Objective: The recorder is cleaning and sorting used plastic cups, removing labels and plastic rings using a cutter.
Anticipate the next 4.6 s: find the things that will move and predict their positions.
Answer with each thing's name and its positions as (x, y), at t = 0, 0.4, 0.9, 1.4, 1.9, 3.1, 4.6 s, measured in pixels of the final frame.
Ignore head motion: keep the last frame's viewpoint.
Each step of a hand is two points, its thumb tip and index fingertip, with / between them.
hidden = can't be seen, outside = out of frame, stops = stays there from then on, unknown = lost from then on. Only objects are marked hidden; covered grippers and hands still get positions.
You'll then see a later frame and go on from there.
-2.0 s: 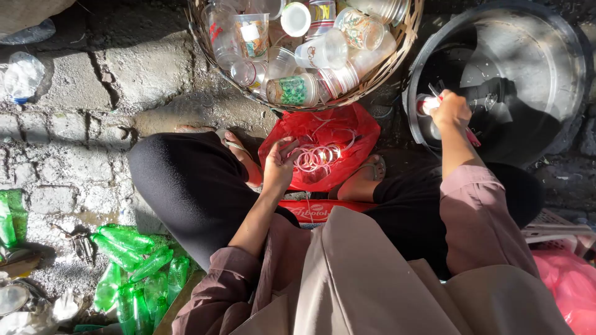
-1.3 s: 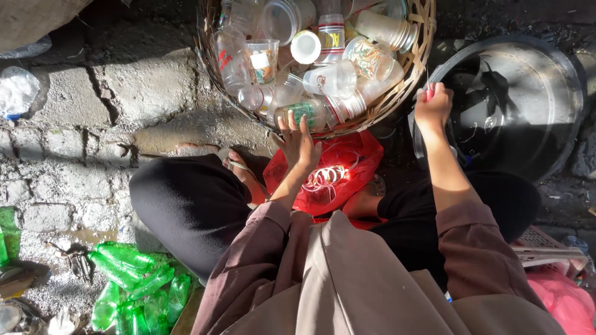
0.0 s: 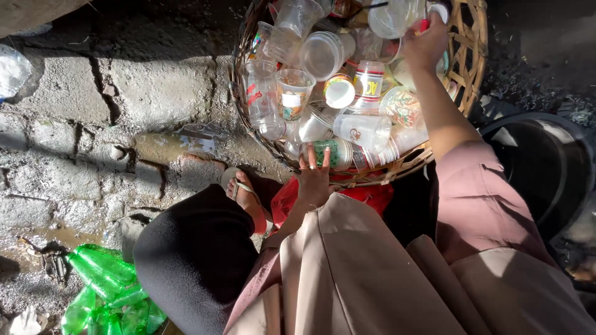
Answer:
red utility cutter: (424, 23) (464, 107) (402, 269) (361, 262) (362, 279) (363, 318) (425, 314)
clear plastic drink cup: (396, 16) (435, 61) (372, 227) (337, 227) (337, 244) (313, 251) (327, 263)
black drinking straw: (375, 6) (425, 42) (384, 195) (322, 189) (314, 194) (339, 288) (360, 298)
plastic film cup seal: (389, 15) (432, 56) (382, 218) (345, 210) (336, 217) (334, 259) (334, 264)
left hand: (333, 185)/(327, 147) (335, 193)/(325, 155) (372, 276)/(376, 210) (353, 257)/(339, 224) (334, 238)/(333, 216) (323, 265)/(326, 238) (333, 300)/(331, 241)
right hand: (411, 29)/(419, 28) (461, 78)/(465, 70) (407, 232)/(408, 230) (316, 276)/(345, 240) (326, 274)/(340, 266) (374, 332)/(369, 312) (366, 300)/(365, 280)

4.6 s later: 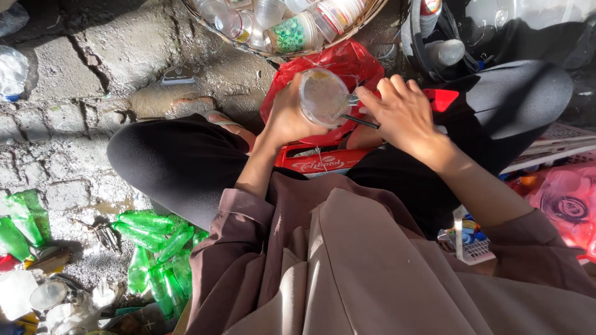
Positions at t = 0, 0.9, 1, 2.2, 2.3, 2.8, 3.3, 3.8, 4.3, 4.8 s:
red utility cutter: (424, 99) (344, 95) (346, 94) (374, 108) (380, 104) (383, 111) (340, 97) (410, 88) (389, 89) (339, 99)
clear plastic drink cup: (317, 99) (303, 83) (305, 82) (304, 91) (303, 93) (307, 88) (301, 84) (300, 114) (267, 110) (282, 82)
black drinking straw: (359, 121) (337, 96) (338, 96) (335, 106) (331, 106) (342, 101) (334, 90) (341, 135) (321, 102) (301, 70)
plastic film cup seal: (324, 97) (313, 81) (314, 79) (319, 87) (318, 90) (316, 86) (313, 77) (323, 79) (313, 84) (325, 99)
left hand: (333, 131)/(315, 77) (328, 113)/(304, 58) (330, 114)/(307, 57) (326, 123)/(315, 63) (327, 122)/(308, 60) (324, 117)/(305, 71) (332, 106)/(299, 63) (319, 134)/(309, 102) (300, 108)/(279, 87) (312, 105)/(266, 60)
right hand: (362, 114)/(356, 92) (350, 105)/(341, 97) (351, 106)/(340, 96) (353, 113)/(364, 113) (357, 111)/(360, 106) (347, 116)/(347, 114) (349, 109)/(339, 96) (358, 84)/(341, 67) (358, 87)/(335, 71) (344, 101)/(342, 93)

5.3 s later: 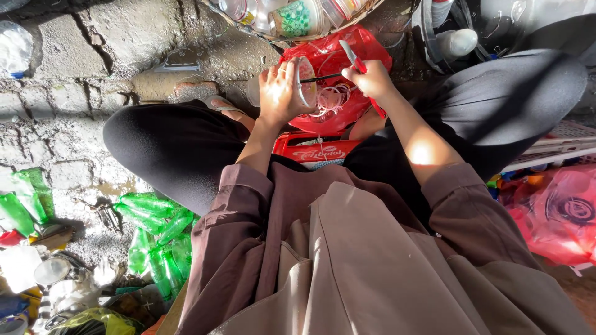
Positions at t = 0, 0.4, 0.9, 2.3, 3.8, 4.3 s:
red utility cutter: (361, 71) (362, 70) (362, 72) (344, 74) (334, 85) (341, 71)
clear plastic drink cup: (289, 86) (282, 88) (282, 94) (317, 92) (317, 95) (318, 89)
black drinking straw: (321, 77) (327, 88) hidden hidden hidden hidden
left hand: (315, 108)/(295, 56) (304, 90)/(298, 60) (308, 104)/(285, 62) (310, 78)/(298, 67) (316, 94)/(307, 97) (316, 98)/(307, 98)
right hand: (346, 73)/(349, 77) (353, 83)/(360, 87) (357, 87)/(365, 80) (349, 80)/(343, 88) (331, 84)/(342, 87) (337, 78)/(338, 88)

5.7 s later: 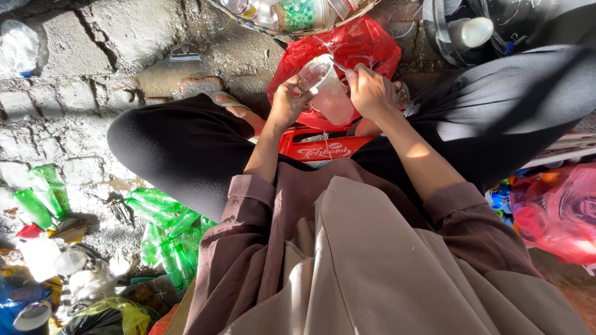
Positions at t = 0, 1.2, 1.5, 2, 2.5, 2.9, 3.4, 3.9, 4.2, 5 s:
red utility cutter: (350, 73) (356, 77) (344, 71) (349, 79) (360, 90) (365, 96) (365, 101) (355, 92) (346, 78) (348, 77)
clear plastic drink cup: (327, 89) (328, 79) (315, 73) (327, 85) (329, 97) (316, 96) (321, 105) (327, 102) (336, 103) (317, 94)
left hand: (318, 87)/(308, 88) (329, 103)/(316, 81) (328, 84)/(323, 80) (317, 88)/(314, 85) (322, 91)/(320, 91) (321, 94)/(319, 96) (317, 94)/(314, 94) (320, 95)/(315, 94) (322, 97)/(318, 97) (321, 96)/(320, 98)
right hand: (349, 72)/(356, 80) (342, 75)/(347, 85) (332, 74)/(337, 83) (350, 76)/(353, 85) (343, 80)/(353, 81) (343, 89)/(351, 86) (339, 94)/(345, 88) (346, 89)/(352, 93) (344, 77)/(353, 83) (347, 80)/(359, 81)

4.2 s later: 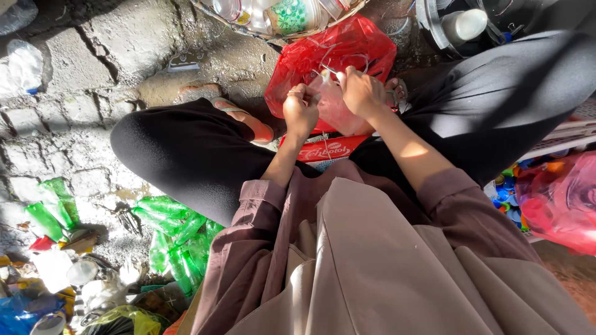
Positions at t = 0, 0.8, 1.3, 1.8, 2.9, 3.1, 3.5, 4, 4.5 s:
red utility cutter: (343, 77) (345, 76) (346, 74) (337, 86) (341, 76) (336, 82) (338, 69) (330, 73) (366, 89)
clear plastic drink cup: (333, 102) (314, 94) (320, 89) (316, 84) (325, 93) stops
left hand: (320, 97)/(316, 97) (319, 96)/(317, 98) (315, 95)/(313, 94) (312, 85)/(306, 89) (311, 88)/(306, 91) (313, 86)/(306, 93) (316, 89)/(306, 97) (313, 86)/(306, 96) (303, 83)/(299, 90)
right hand: (340, 76)/(350, 82) (343, 79)/(355, 79) (349, 78)/(348, 85) (333, 88)/(341, 88) (342, 74)/(348, 83) (338, 81)/(344, 87) (340, 66)/(345, 80) (334, 72)/(338, 81) (342, 77)/(348, 85)

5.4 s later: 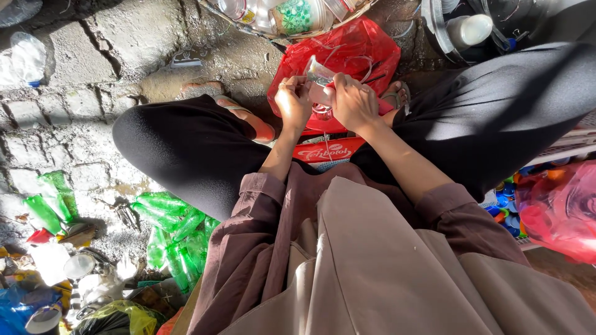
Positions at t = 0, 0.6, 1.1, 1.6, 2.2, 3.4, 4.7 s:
red utility cutter: (359, 96) (362, 95) (339, 79) (336, 81) (336, 74) (354, 90) (342, 73)
clear plastic drink cup: (319, 85) (324, 93) (336, 100) (332, 109) (342, 108) (329, 104) (337, 104)
left hand: (308, 82)/(309, 82) (316, 90)/(315, 89) (318, 94)/(319, 92) (319, 97)/(322, 98) (322, 96)/(321, 95) (314, 89)/(314, 92) (320, 89)/(319, 91)
right hand: (327, 88)/(337, 84) (336, 91)/(343, 89) (346, 80)/(351, 84) (340, 84)/(345, 85) (341, 74)/(347, 79) (333, 86)/(342, 82) (345, 75)/(353, 78)

